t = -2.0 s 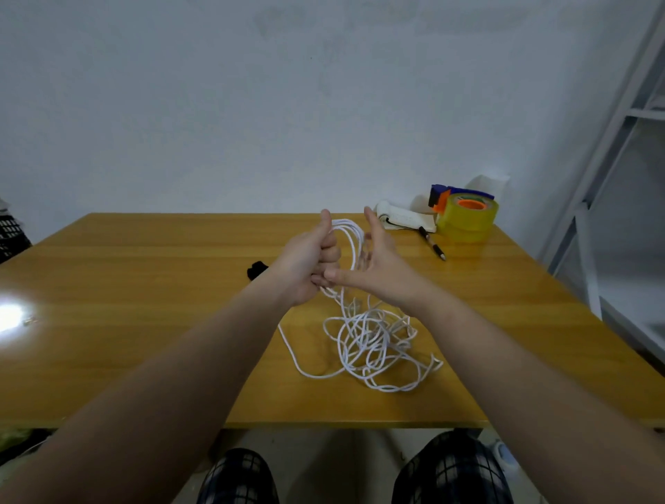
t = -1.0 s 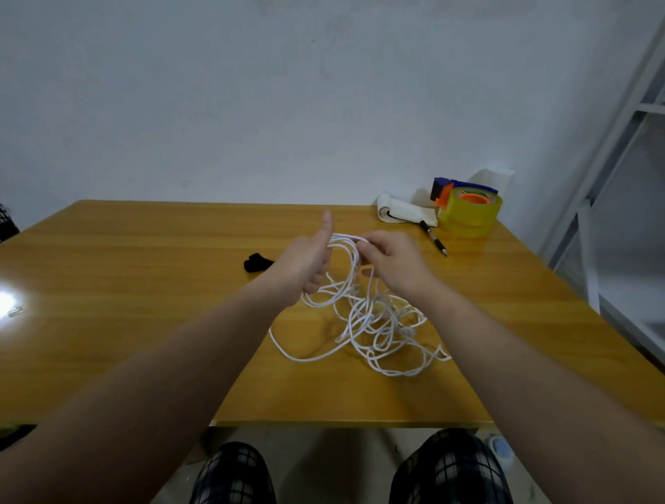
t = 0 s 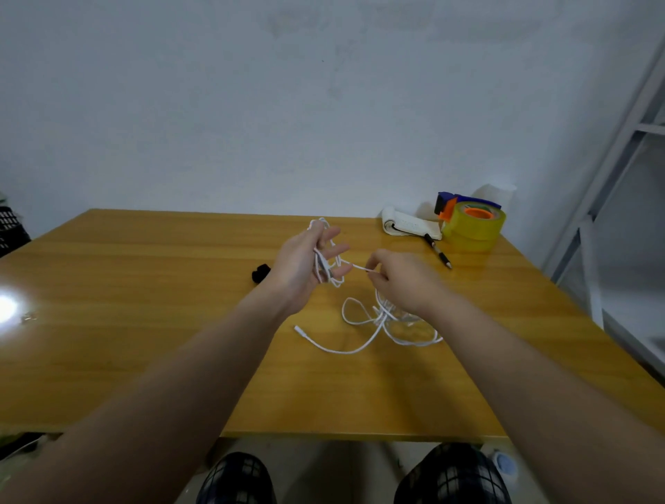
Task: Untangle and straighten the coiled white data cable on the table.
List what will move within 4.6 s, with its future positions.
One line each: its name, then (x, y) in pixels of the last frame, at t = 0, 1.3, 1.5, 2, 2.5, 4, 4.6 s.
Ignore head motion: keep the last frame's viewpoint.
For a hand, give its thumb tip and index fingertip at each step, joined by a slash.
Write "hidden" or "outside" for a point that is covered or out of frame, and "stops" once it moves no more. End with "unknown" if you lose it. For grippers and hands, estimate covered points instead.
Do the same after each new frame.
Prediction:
white data cable: (364, 296) (355, 280) (349, 282) (349, 268) (358, 254) (359, 278) (371, 301)
left hand: (322, 222)/(338, 238) (296, 199)/(306, 218) (267, 196)/(278, 214) (327, 250)/(328, 272) (351, 251)/(324, 287) (289, 207)/(279, 242) (330, 240)/(325, 249)
right hand: (368, 267)/(363, 266) (374, 302)/(376, 296) (401, 303)/(395, 299) (372, 260)/(379, 268) (380, 245)/(403, 247) (400, 297)/(413, 311) (352, 260)/(357, 263)

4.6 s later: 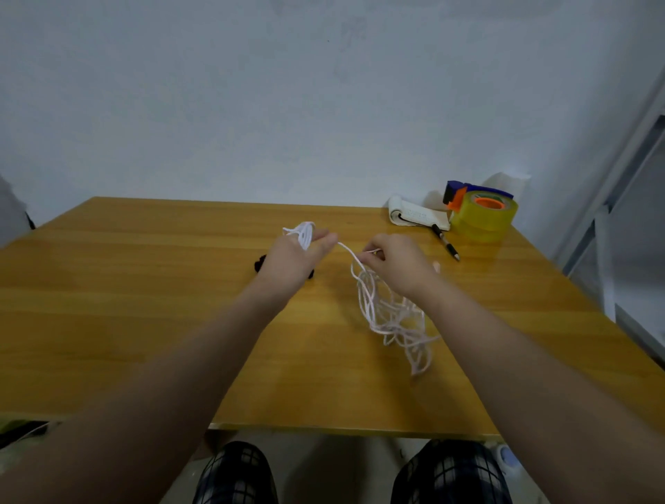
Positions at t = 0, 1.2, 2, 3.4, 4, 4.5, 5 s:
white data cable: (376, 294) (355, 280) (432, 260) (394, 270) (379, 291) (395, 306) (386, 308)
left hand: (333, 231)/(329, 240) (336, 197)/(346, 205) (229, 176)/(241, 174) (322, 157)/(361, 185) (373, 206)/(378, 252) (391, 211)/(366, 257) (370, 220)/(368, 258)
right hand: (356, 252)/(362, 255) (390, 248)/(400, 218) (534, 289)/(553, 301) (349, 295)/(357, 283) (364, 256)/(369, 248) (383, 273)/(372, 266) (381, 240)/(366, 244)

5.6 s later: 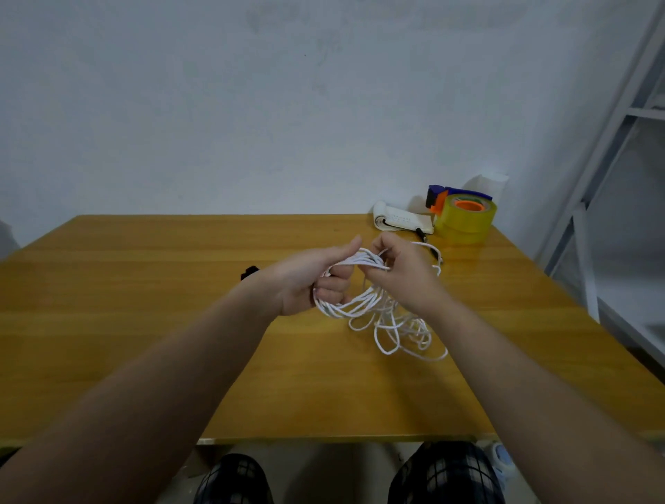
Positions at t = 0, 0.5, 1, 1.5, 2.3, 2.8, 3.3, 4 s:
white data cable: (376, 303) (355, 277) (361, 273) (367, 275) (369, 261) (374, 277) (377, 280) (355, 268)
left hand: (366, 242)/(338, 271) (363, 267)/(325, 290) (279, 217)/(268, 242) (249, 216)/(249, 243) (265, 180)/(265, 210) (275, 214)/(280, 232) (252, 204)/(259, 224) (313, 168)/(296, 208)
right hand: (358, 267)/(370, 263) (386, 242)/(375, 222) (395, 275)/(385, 251) (446, 272)/(445, 270) (368, 245)/(381, 258) (404, 227)/(403, 232) (425, 240)/(425, 246) (333, 248)/(341, 217)

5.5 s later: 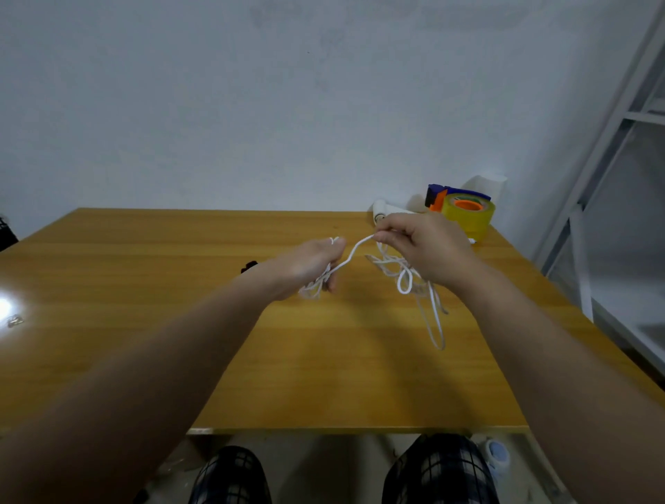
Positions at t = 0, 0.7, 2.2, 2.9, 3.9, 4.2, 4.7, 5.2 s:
white data cable: (382, 270) (392, 314) (365, 279) (364, 284) (356, 287) (359, 277) (365, 283) (364, 253)
left hand: (346, 237)/(337, 268) (354, 218)/(353, 248) (350, 227)/(327, 254) (298, 219)/(301, 228) (332, 215)/(317, 213) (370, 239)/(368, 252) (379, 276)/(362, 285) (348, 261)/(341, 271)
right hand: (373, 232)/(373, 232) (357, 262)/(359, 217) (382, 241)/(404, 281) (384, 256)/(383, 267) (368, 289)/(350, 285) (369, 267)/(367, 265) (370, 278)/(370, 273) (405, 228)/(397, 224)

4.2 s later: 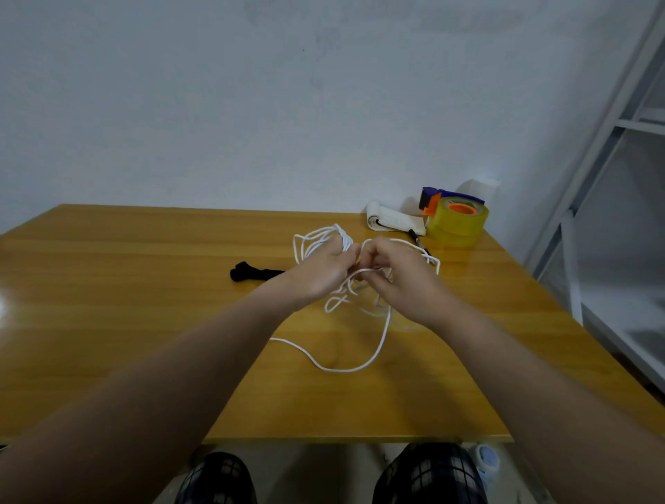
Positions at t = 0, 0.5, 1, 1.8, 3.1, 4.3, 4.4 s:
white data cable: (351, 281) (358, 286) (358, 256) (344, 305) (358, 292) (362, 337) (362, 337)
left hand: (363, 242)/(361, 254) (372, 280)/(355, 288) (341, 264)/(333, 274) (324, 207)/(329, 225) (336, 197)/(333, 248) (311, 222)/(298, 255) (289, 212)/(292, 218)
right hand: (362, 270)/(360, 268) (363, 282)/(363, 276) (400, 231)/(391, 227) (342, 291)/(336, 280) (338, 245)/(343, 258) (348, 249)/(357, 280) (336, 267)/(338, 298)

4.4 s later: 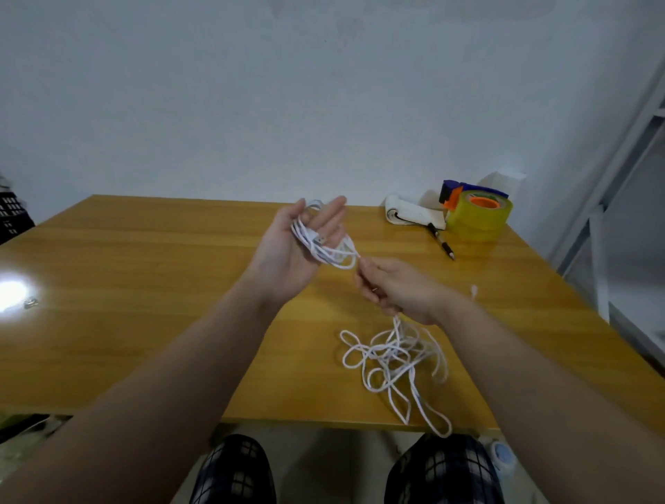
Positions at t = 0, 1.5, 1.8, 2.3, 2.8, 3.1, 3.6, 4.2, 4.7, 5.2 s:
white data cable: (382, 327) (378, 295) (388, 306) (375, 304) (375, 292) (381, 287) (376, 279) (389, 276) (386, 288) (381, 273)
left hand: (312, 203)/(316, 208) (357, 256)/(350, 274) (370, 258)/(361, 279) (373, 277)/(358, 289) (362, 257)/(352, 273) (369, 248)/(361, 260) (345, 222)/(337, 236) (373, 252)/(363, 265) (356, 255)/(352, 264) (375, 281)/(372, 292)
right hand: (357, 259)/(358, 288) (370, 277)/(367, 282) (363, 281)/(366, 281) (383, 274)/(378, 273) (390, 263)/(383, 266) (390, 252)/(409, 275) (393, 259)/(384, 247) (426, 244)/(423, 257) (395, 236)/(396, 218) (402, 232)/(395, 238)

